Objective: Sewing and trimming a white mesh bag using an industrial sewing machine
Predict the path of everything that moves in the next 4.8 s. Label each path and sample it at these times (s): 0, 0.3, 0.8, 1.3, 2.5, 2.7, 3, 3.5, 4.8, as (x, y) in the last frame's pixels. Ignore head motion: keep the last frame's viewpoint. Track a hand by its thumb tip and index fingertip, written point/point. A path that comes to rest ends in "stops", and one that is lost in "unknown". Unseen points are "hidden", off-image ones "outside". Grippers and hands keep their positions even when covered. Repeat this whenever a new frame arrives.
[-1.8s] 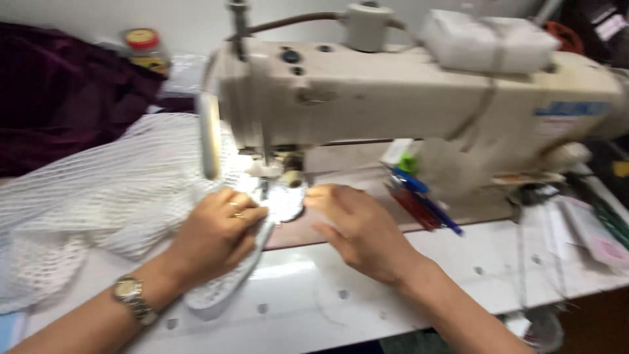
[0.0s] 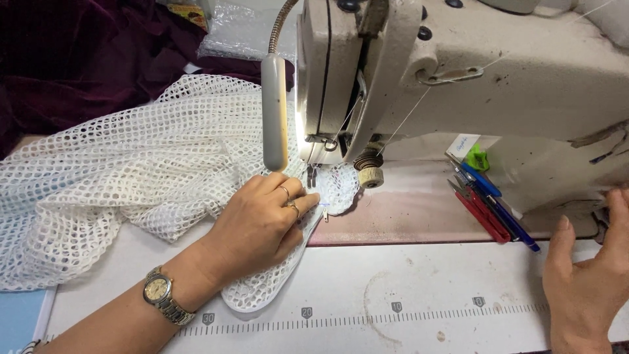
beige reverse-stitch lever: hidden hidden (597, 218) outside hidden hidden hidden hidden hidden
left hand: (299, 221)/(316, 199) (299, 221)/(317, 196) (299, 219)/(316, 196) (300, 222)/(315, 202) (272, 300)/(265, 266) (283, 292)/(273, 280) (310, 297)/(300, 289) (302, 230)/(284, 229) (305, 223)/(309, 209)

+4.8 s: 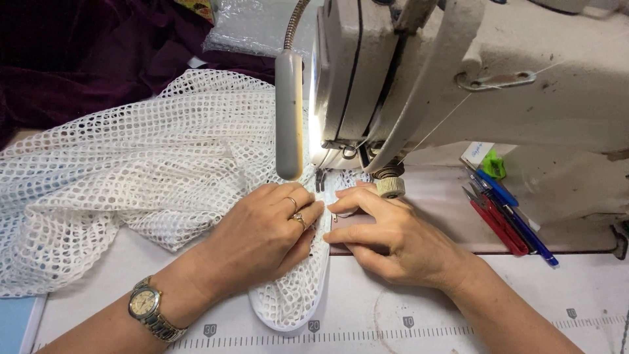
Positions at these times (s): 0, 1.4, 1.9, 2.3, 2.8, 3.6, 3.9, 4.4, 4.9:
left hand: (313, 230)/(318, 215) (315, 223)/(315, 220) (311, 226)/(322, 198) (308, 225)/(312, 219) (308, 232)/(314, 227) (301, 223)/(322, 195) (307, 226)/(305, 232) (302, 236)/(298, 238) (300, 236)/(298, 242)
right hand: (351, 237)/(329, 241) (344, 237)/(326, 235) (342, 230)/(325, 222) (344, 243)/(325, 244) (341, 242)/(326, 244) (343, 234)/(324, 227) (347, 247)/(328, 249) (347, 246)/(331, 251) (346, 247)/(333, 252)

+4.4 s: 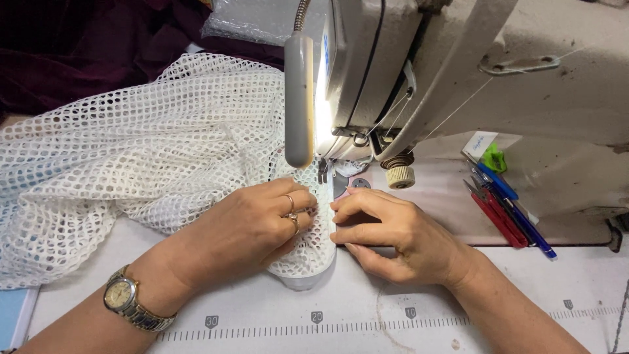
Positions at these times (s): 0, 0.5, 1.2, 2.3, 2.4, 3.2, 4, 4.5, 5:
left hand: (305, 229)/(301, 230) (303, 229)/(301, 235) (306, 233)/(319, 234) (315, 234)/(335, 203) (315, 232)/(335, 201) (305, 216)/(323, 195) (304, 234)/(325, 213) (306, 234)/(330, 212) (306, 224)/(328, 198)
right hand: (352, 239)/(336, 244) (352, 240)/(338, 244) (355, 234)/(339, 236) (350, 238)/(333, 236) (351, 236)/(332, 234) (357, 220)/(335, 215) (354, 238)/(332, 242) (354, 237)/(333, 243) (347, 223)/(335, 228)

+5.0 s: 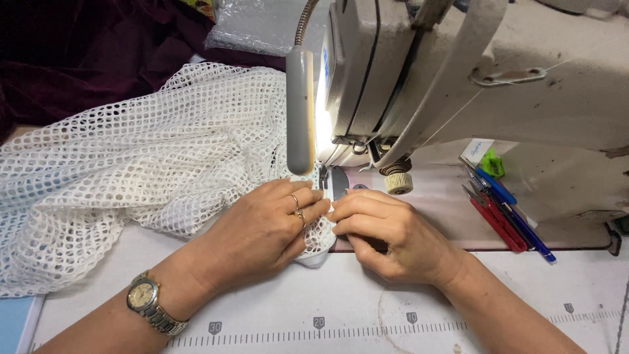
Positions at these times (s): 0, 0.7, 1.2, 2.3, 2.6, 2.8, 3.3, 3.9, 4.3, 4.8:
white mesh bag: (179, 167) (182, 169) (127, 233) (117, 232) (114, 232) (107, 232) (101, 232) (100, 233) (92, 234) (117, 229)
red thread snips: (496, 220) (503, 222) (492, 220) (329, 217) (303, 197) (294, 191) (270, 179) (262, 169) (291, 206) (383, 241)
left hand: (308, 231)/(329, 206) (282, 125)/(273, 134) (237, 155)/(245, 171) (280, 151)/(268, 153) (274, 144)/(263, 155) (269, 145)/(261, 152) (266, 146)/(255, 153) (266, 147)/(254, 153) (269, 188)/(259, 192) (262, 142)/(262, 110)
right hand: (348, 230)/(337, 236) (492, 227)/(485, 209) (497, 235)/(484, 203) (353, 231)/(319, 198) (325, 211)/(305, 180) (317, 211)/(305, 170) (277, 188)/(295, 172) (276, 179)/(295, 184) (310, 214)/(289, 168) (352, 247)/(349, 257)

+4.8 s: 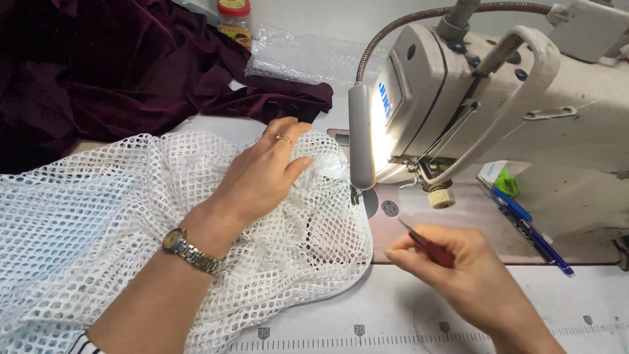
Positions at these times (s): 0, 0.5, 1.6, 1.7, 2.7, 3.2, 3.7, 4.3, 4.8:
white mesh bag: (175, 234) (179, 233) (182, 233) (186, 233) (185, 231) (187, 230) stops
red thread snips: (429, 246) (468, 253) (427, 239) (417, 235) (366, 211) (359, 208) (356, 202) (349, 194) (414, 233)
left hand: (306, 158)/(304, 129) (299, 163)/(302, 161) (334, 237)/(310, 243) (333, 208)/(301, 209) (333, 186)/(324, 196) (331, 174)/(322, 177) (327, 167)/(318, 168) (330, 165)/(321, 169) (375, 246)/(367, 250)
right hand: (390, 254)/(387, 264) (435, 257)/(438, 272) (412, 241)/(420, 249) (401, 233)/(401, 237) (358, 214)/(366, 213) (350, 213)/(363, 210) (347, 206)/(361, 202) (341, 198)/(356, 198) (420, 240)/(402, 246)

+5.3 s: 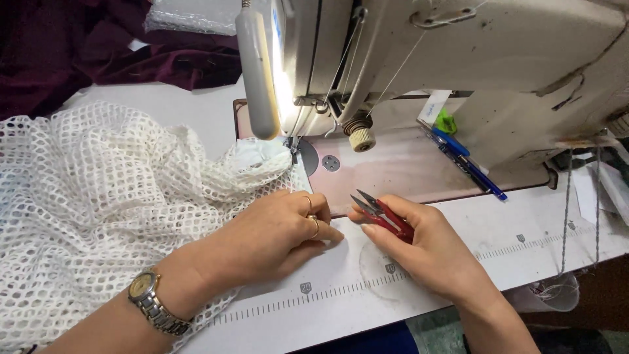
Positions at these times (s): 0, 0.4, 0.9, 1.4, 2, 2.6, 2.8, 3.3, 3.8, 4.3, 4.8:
white mesh bag: (118, 206) (122, 205) (125, 206) (195, 188) (159, 198) (244, 174) (258, 177) (253, 181) (259, 178) (140, 193) (116, 218)
red thread snips: (385, 217) (379, 223) (345, 214) (514, 229) (352, 202) (597, 263) outside outside outside (471, 226) (499, 226)
left hand: (328, 245)/(341, 238) (295, 220)/(320, 224) (289, 210)/(297, 215) (293, 215)/(296, 225) (291, 212)/(296, 223) (280, 216)/(281, 226) (268, 223)/(266, 228) (250, 217)/(255, 221) (286, 217)/(280, 235) (263, 269)/(296, 219) (193, 167)/(225, 137)
right hand: (365, 227)/(353, 216) (355, 226)/(351, 218) (339, 222)/(340, 208) (465, 237)/(489, 242) (338, 217)/(349, 212) (534, 267)/(576, 277) (589, 291)/(621, 300) (586, 277)/(615, 284) outside (450, 231)/(451, 202) (344, 189)/(312, 187)

